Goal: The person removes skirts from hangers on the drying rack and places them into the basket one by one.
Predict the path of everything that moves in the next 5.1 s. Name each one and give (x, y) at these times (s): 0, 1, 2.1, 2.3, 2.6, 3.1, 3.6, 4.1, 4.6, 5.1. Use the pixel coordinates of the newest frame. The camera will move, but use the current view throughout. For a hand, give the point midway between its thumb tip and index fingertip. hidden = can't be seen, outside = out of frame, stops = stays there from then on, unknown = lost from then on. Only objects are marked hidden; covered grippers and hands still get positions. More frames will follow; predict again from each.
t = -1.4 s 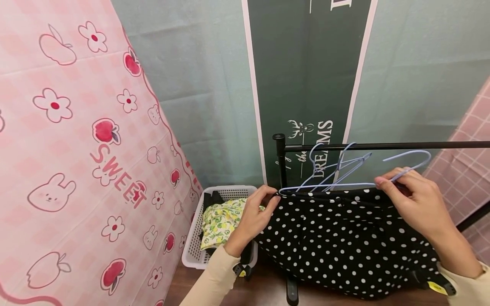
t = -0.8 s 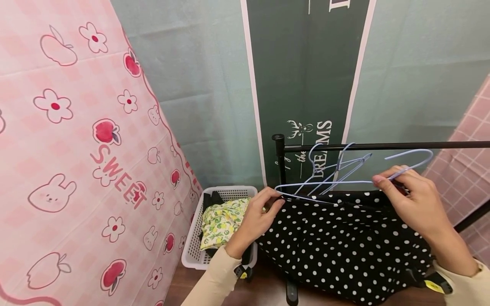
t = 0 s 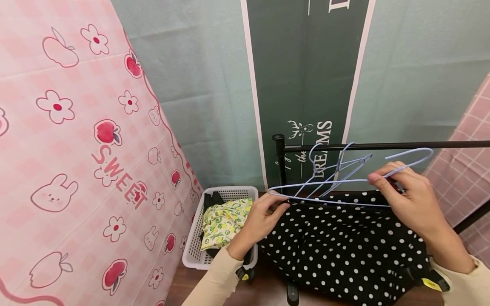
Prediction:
black polka dot skirt: (342, 244) (338, 243) (307, 245) (303, 246) (298, 247) (295, 245) (290, 242) (284, 241) (277, 241) (272, 240)
light blue wire hanger: (367, 187) (370, 181) (375, 182) (377, 184) (381, 187) (388, 190) (397, 193) (400, 193) stops
left hand: (295, 205) (291, 202) (279, 196) (276, 194) (273, 192) (267, 188) (260, 184) (254, 184) (247, 182) (235, 179)
right hand: (379, 179) (385, 171) (392, 174) (392, 176) (395, 177) (403, 181) (412, 183) (416, 183) stops

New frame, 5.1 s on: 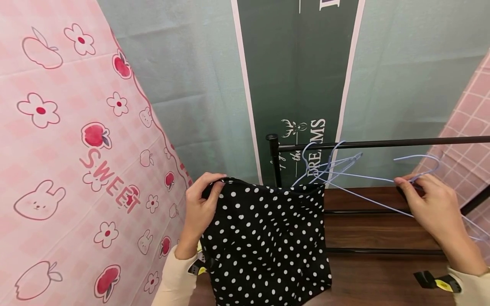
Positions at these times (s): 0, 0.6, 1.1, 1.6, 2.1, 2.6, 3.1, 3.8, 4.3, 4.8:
black polka dot skirt: (266, 241) (256, 239) (249, 236) (242, 232) (234, 228) (227, 224) (219, 221) (211, 214) (204, 210) (198, 203)
light blue wire hanger: (394, 191) (396, 193) (398, 195) (397, 196) (399, 194) (401, 193) (401, 193) (401, 192) (405, 192) (414, 195)
left hand: (228, 180) (213, 175) (201, 170) (187, 164) (175, 160) (164, 154) (155, 149) (143, 138) (135, 130) (124, 123)
right hand: (409, 181) (416, 185) (422, 189) (422, 191) (426, 188) (427, 187) (428, 188) (427, 187) (433, 188) (443, 191)

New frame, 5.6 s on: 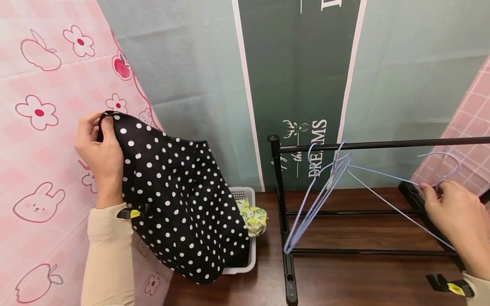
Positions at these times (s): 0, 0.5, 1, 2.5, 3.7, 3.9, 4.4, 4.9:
black polka dot skirt: (182, 199) (182, 203) (194, 202) (218, 209) (228, 220) (230, 220) stops
light blue wire hanger: (415, 199) (409, 197) (404, 198) (400, 194) (399, 191) (399, 191) (396, 191) (395, 190)
left hand: (108, 111) (127, 116) (156, 127) (204, 155) (222, 189) (223, 195) (224, 209) (226, 218)
right hand: (443, 196) (436, 195) (427, 191) (423, 184) (422, 178) (420, 177) (416, 176) (413, 177)

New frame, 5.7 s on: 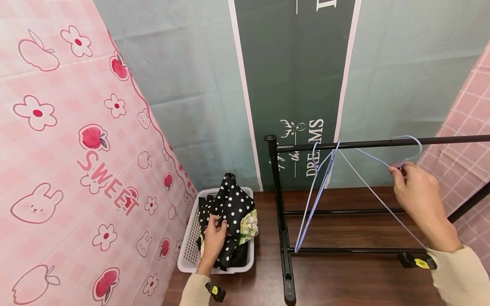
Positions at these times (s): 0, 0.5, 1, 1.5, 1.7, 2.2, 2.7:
left hand: (228, 223) (229, 225) (231, 226) (233, 228) (232, 225) (230, 218) (228, 212)
right hand: (406, 170) (403, 170) (403, 171) (402, 172) (401, 173) (403, 173) (403, 181)

